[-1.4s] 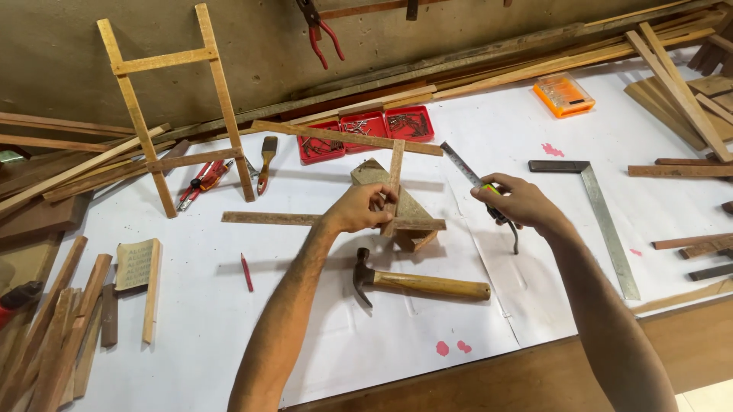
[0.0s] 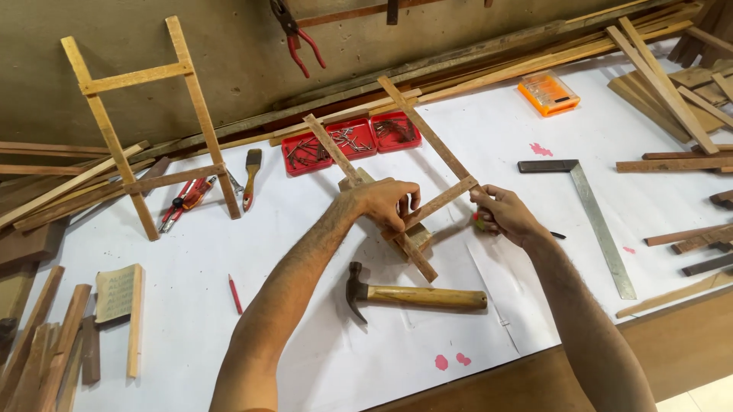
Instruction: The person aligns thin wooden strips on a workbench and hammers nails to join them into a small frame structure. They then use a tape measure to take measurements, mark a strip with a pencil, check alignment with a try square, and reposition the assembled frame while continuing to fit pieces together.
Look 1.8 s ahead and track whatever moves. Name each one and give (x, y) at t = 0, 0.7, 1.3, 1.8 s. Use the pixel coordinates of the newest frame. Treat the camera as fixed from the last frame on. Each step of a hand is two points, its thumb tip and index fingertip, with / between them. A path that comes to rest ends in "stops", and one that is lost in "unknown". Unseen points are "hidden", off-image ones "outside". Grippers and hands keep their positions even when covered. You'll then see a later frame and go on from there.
H-shaped wooden strip frame: (439, 201) (441, 205) (440, 218) (431, 219)
black and yellow tape measure: (486, 221) (486, 217) (488, 230) (509, 228)
left hand: (401, 233)/(410, 211) (397, 227)/(395, 255) (392, 237)/(422, 248) (386, 192)/(377, 193)
right hand: (474, 192)/(471, 204) (486, 191)/(478, 207) (488, 210)/(481, 223) (468, 248)/(466, 264)

